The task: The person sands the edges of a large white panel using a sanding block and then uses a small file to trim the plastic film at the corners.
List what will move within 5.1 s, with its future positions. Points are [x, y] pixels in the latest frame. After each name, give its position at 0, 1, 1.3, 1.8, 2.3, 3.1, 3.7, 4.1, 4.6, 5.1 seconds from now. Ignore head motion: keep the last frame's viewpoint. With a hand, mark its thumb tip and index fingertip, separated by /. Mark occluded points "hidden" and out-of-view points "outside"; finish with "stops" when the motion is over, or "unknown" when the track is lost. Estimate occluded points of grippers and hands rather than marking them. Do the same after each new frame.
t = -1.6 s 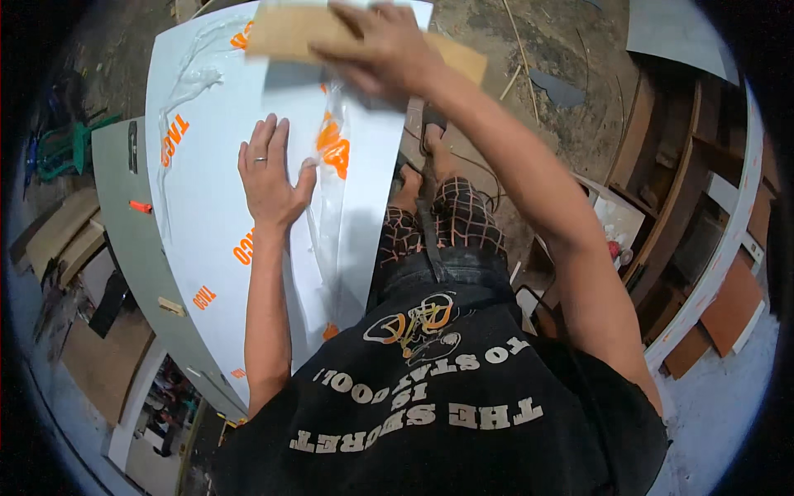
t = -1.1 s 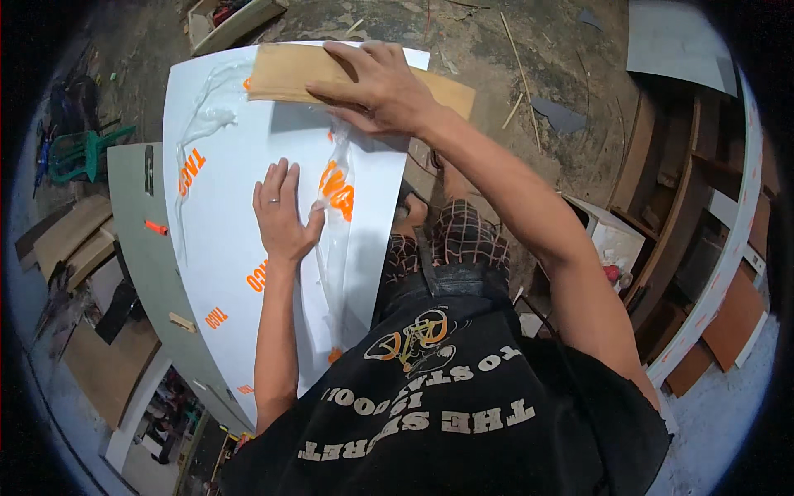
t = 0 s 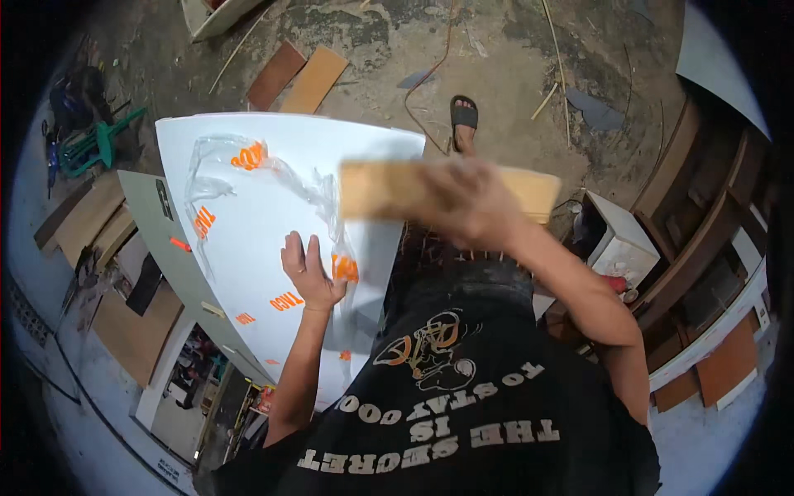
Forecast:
long wooden sanding block: [449, 192] [448, 195] [366, 247] [578, 107] [401, 103] [204, 170] [270, 312] [263, 312] [252, 280] [269, 246]
left hand: [341, 261]/[315, 233] [348, 264]/[312, 236] [349, 262]/[317, 235] [333, 254]/[303, 234] [334, 269]/[304, 268] [327, 260]/[297, 263] [332, 250]/[302, 258] [339, 260]/[306, 265] [308, 215]/[250, 209] [276, 219]/[271, 225]
right hand: [425, 228]/[396, 221] [423, 237]/[407, 219] [363, 256]/[326, 265] [585, 76]/[568, 45] [450, 121]/[411, 133] [283, 114]/[244, 134] [308, 237]/[280, 252] [298, 239]/[267, 262] outside outside

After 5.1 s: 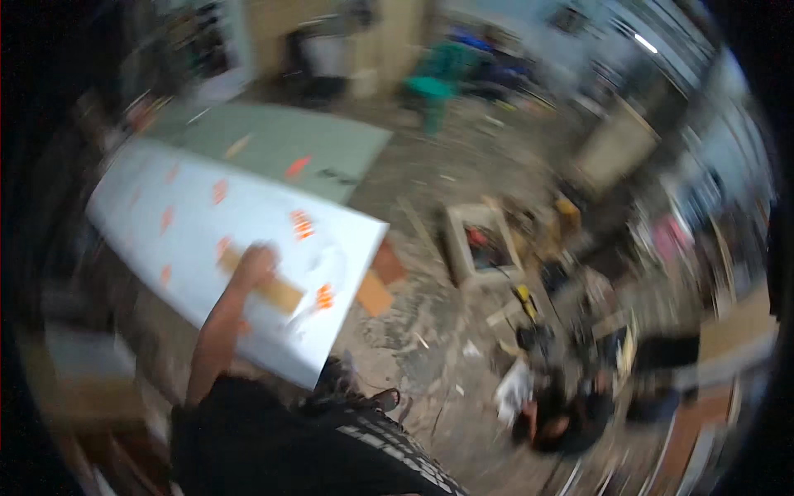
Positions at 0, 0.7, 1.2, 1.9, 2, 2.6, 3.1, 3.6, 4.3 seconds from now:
long wooden sanding block: [262, 279] [250, 286] [250, 286] [250, 286] [250, 286] [250, 286] [244, 286] stops
flat dark metal blade: [335, 177] [335, 177] [317, 181] [351, 161] [370, 151] [403, 210] [370, 212] [365, 215] [366, 233]
left hand: [274, 274]/[270, 266] [347, 207]/[340, 205] [330, 183]/[304, 185] [349, 174]/[347, 166] [370, 167]/[369, 159] [389, 232]/[375, 220] [276, 298]/[256, 306] [378, 282]/[374, 294] [393, 255]/[385, 263]
right hand: [455, 421]/[454, 420] [485, 353]/[484, 352] [510, 352]/[511, 352] [516, 279]/[515, 276] [515, 245]/[513, 244] [396, 207]/[389, 219] [376, 212]/[360, 214] [374, 210]/[364, 218] [375, 226]/[364, 235]

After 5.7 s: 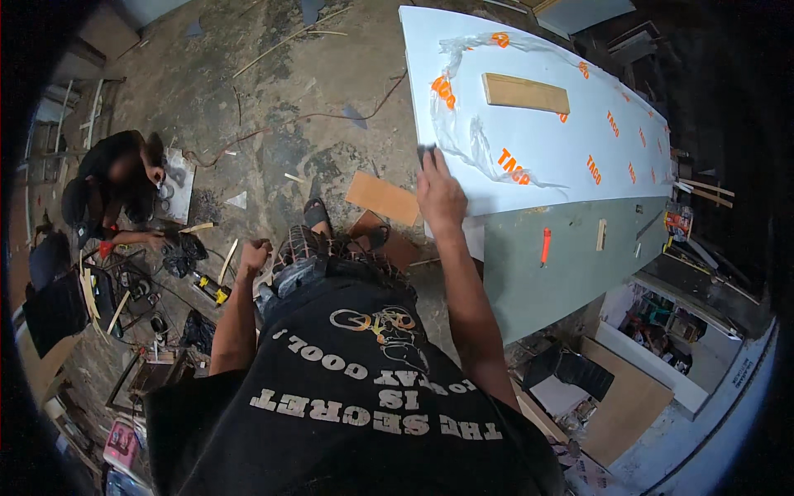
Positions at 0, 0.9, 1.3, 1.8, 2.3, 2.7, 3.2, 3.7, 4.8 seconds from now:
flat dark metal blade: [427, 157] [430, 146] [432, 126] [431, 96] [424, 92] [422, 71] [412, 33] [414, 39] [495, 218]
left hand: [267, 242]/[268, 242] [254, 243]/[257, 241] [246, 251]/[249, 251] [238, 227]/[243, 230] [241, 229]/[245, 230] [250, 188]/[253, 190] [249, 160]/[253, 166] [284, 88]/[282, 89] [424, 205]/[421, 205]
right hand: [422, 176]/[429, 159] [424, 162]/[430, 144] [429, 140]/[436, 123] [426, 110]/[433, 96] [419, 110]/[424, 89] [418, 85]/[422, 70] [408, 46]/[415, 36] [409, 51]/[416, 43] [489, 215]/[500, 216]

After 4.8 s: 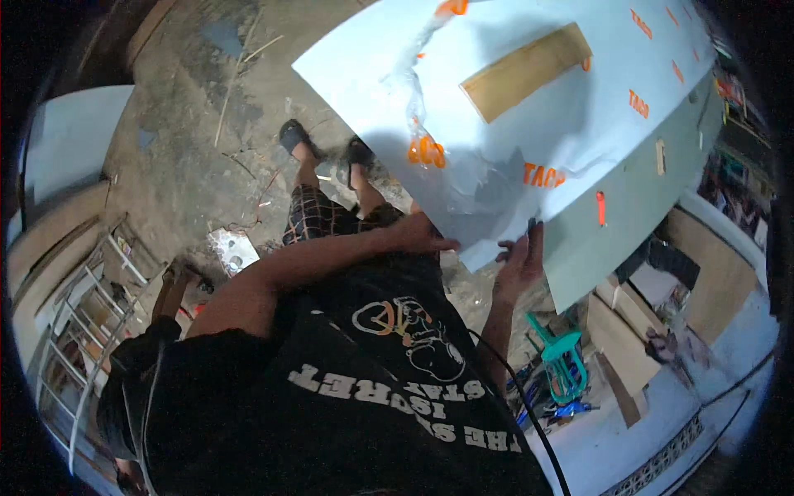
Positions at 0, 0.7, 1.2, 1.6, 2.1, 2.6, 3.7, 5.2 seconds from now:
flat dark metal blade: [532, 233] [461, 192] [452, 286] [450, 264] [399, 192] [313, 101] [302, 93] [309, 87]
left hand: [457, 247]/[456, 232] [361, 131]/[361, 135] [287, 48]/[294, 61] [218, 47]/[225, 42] [235, 17]/[238, 16] outside [274, 16]/[277, 18] [292, 44]/[291, 50]
right hand: [524, 238]/[538, 222] [476, 204]/[464, 176] [445, 287]/[459, 282] [441, 260]/[464, 266] [375, 192]/[413, 196] [282, 109]/[322, 113] [273, 110]/[294, 94] [277, 98]/[304, 88]

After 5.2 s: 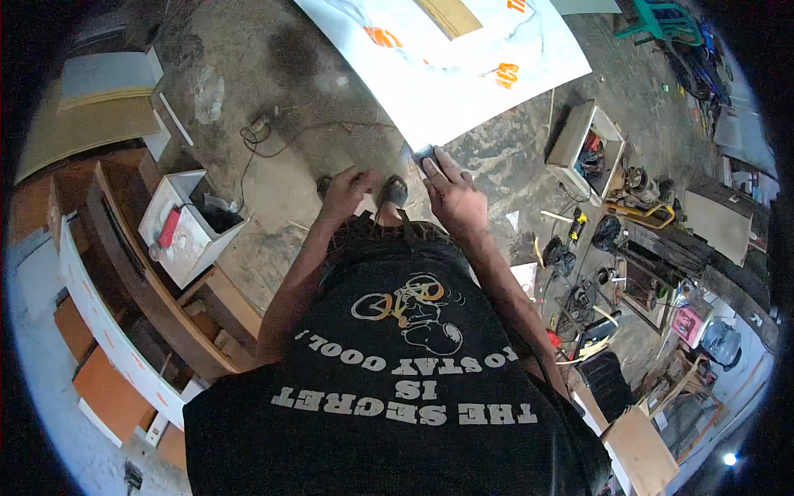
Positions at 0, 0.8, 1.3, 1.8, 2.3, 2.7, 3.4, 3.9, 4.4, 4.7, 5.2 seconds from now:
flat dark metal blade: [426, 157] [418, 149] [428, 164] [429, 164] [457, 167] [429, 158] [429, 159] [419, 146] [421, 147] [421, 151] [411, 130]
left hand: [369, 175]/[371, 178] [414, 159]/[414, 163] [426, 175]/[422, 185] [426, 177]/[422, 187] [424, 156]/[417, 171] [340, 145]/[349, 156] [340, 168]/[346, 174] [398, 165]/[402, 165] [417, 161]/[417, 164] [416, 163]/[413, 167] [408, 145]/[409, 150]
right hand: [428, 185]/[425, 162] [427, 179]/[421, 155] [437, 193]/[433, 167] [439, 191]/[432, 168] [459, 190]/[459, 170] [436, 186]/[432, 165] [436, 183]/[431, 165] [424, 173]/[421, 155] [420, 172]/[421, 152] [425, 176]/[422, 152] [413, 157]/[412, 137]

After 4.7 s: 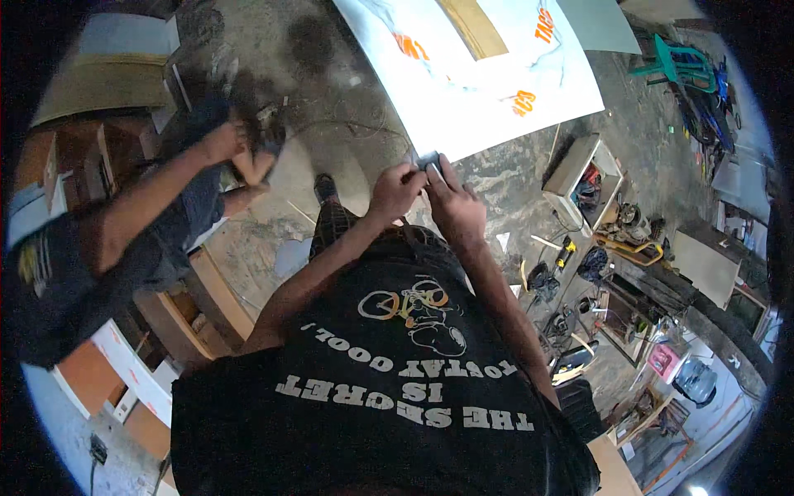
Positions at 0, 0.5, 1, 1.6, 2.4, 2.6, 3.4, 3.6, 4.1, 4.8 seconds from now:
flat dark metal blade: [428, 164] [422, 142] [425, 151] [420, 137] [426, 151] [415, 131] [422, 150] [409, 118] [429, 160] [425, 154]
left hand: [422, 174]/[418, 178] [417, 155]/[417, 160] [415, 157]/[413, 162] [416, 149]/[408, 157] [418, 160]/[414, 167] [404, 138]/[402, 147] [413, 154]/[408, 161] [401, 126]/[400, 134] [423, 169]/[418, 175] [418, 163]/[413, 169]
right hand: [429, 189]/[430, 165] [421, 169]/[422, 148] [428, 171]/[424, 151] [424, 168]/[424, 145] [434, 188]/[429, 161] [424, 169]/[417, 142] [431, 187]/[425, 156] [421, 157]/[416, 129] [439, 194]/[434, 166] [437, 191]/[432, 165]

